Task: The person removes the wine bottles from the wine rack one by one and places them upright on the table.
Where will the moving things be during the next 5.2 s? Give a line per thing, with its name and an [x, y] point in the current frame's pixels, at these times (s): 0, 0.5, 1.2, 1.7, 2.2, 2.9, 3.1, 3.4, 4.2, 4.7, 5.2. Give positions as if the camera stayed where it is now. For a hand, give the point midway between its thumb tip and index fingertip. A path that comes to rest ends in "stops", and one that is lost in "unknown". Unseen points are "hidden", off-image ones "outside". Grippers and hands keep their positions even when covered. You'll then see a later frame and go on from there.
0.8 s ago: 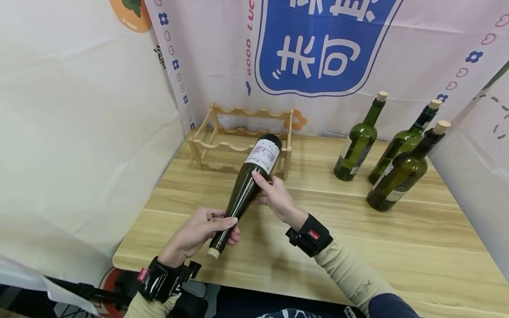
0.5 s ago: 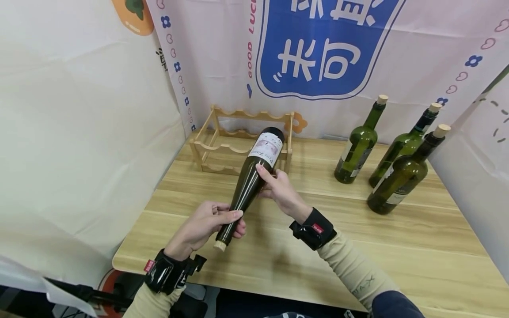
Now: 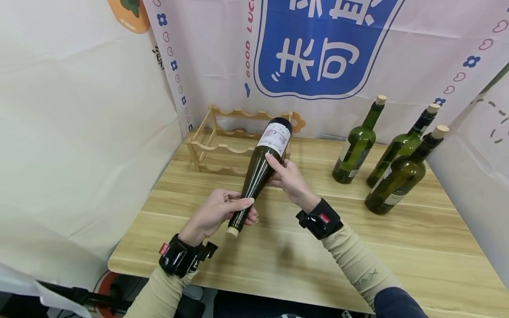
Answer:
dark green tapered wine bottle: [262, 167] [276, 159] [288, 157] [300, 156] [308, 155] [314, 151] [314, 152] [315, 150] [322, 151] [333, 143] [331, 151]
left hand: [248, 204] [262, 195] [274, 194] [287, 194] [297, 192] [302, 184] [304, 183] [303, 180] [305, 157] [314, 158] [312, 165]
right hand: [261, 158] [273, 151] [286, 150] [297, 149] [307, 148] [321, 148] [305, 162] [297, 163] [308, 147] [327, 129] [333, 129]

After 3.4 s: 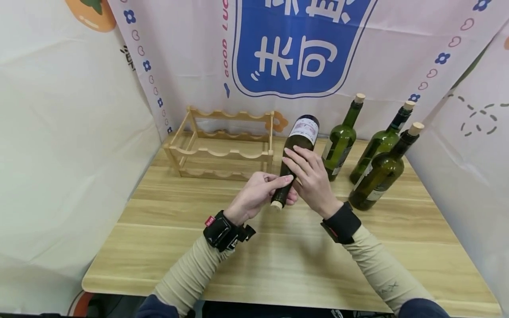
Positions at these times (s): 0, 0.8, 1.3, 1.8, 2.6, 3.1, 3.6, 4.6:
dark green tapered wine bottle: [297, 152] [304, 152] [315, 143] [313, 152] [328, 151] [340, 151] [349, 149] [352, 157]
left hand: [286, 183] [287, 159] [297, 159] [295, 166] [310, 165] [323, 164] [334, 165] [336, 170]
right hand: [279, 165] [289, 149] [308, 130] [313, 130] [328, 129] [342, 127] [351, 125] [351, 134]

